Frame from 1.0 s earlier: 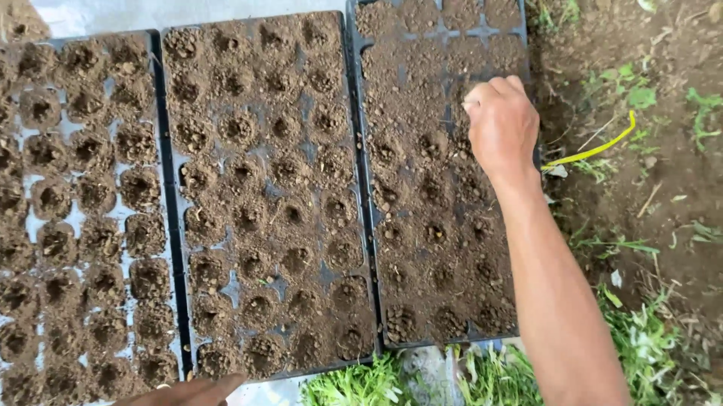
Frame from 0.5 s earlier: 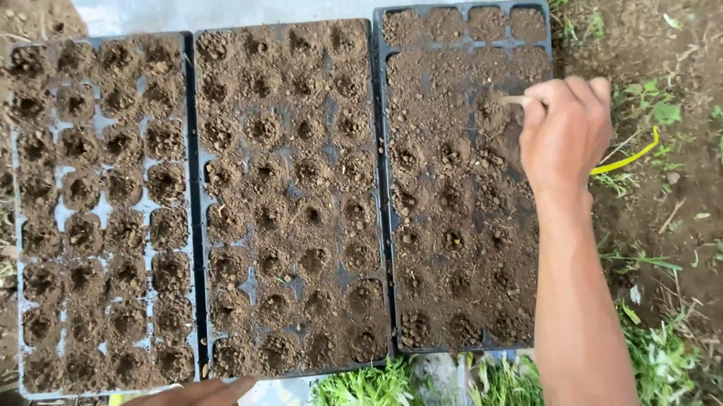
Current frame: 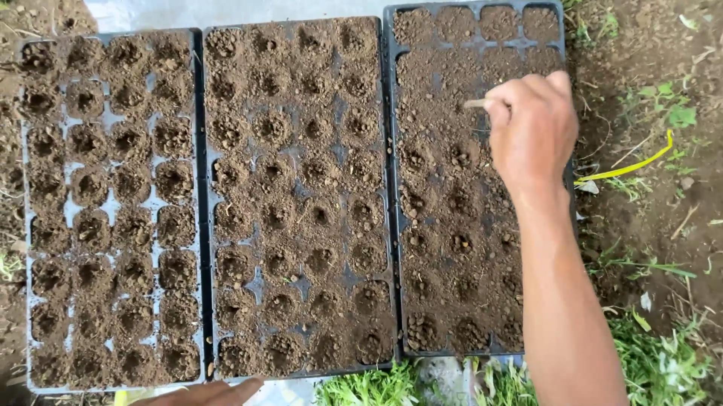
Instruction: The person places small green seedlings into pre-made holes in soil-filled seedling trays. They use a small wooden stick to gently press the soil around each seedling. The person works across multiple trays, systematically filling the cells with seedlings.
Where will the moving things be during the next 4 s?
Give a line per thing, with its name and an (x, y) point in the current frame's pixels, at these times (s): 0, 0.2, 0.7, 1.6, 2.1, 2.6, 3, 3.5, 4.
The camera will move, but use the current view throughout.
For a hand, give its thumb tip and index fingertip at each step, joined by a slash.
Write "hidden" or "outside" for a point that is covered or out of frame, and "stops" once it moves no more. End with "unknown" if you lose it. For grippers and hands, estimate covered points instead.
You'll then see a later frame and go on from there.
small wooden stick: (478, 104) (460, 116) (462, 109) (474, 100) (464, 112) (433, 107) (426, 105) (423, 109) (418, 112)
left hand: outside/(261, 382) outside/(261, 371) (254, 368)/(237, 382) outside/(256, 377) outside/(261, 373) unknown
right hand: (480, 98)/(486, 101) (475, 103)/(463, 125) (486, 102)/(464, 108) (479, 93)/(475, 107) (467, 104)/(472, 113) (433, 101)/(433, 114) (435, 102)/(433, 115) (438, 99)/(433, 123) (422, 103)/(423, 117)

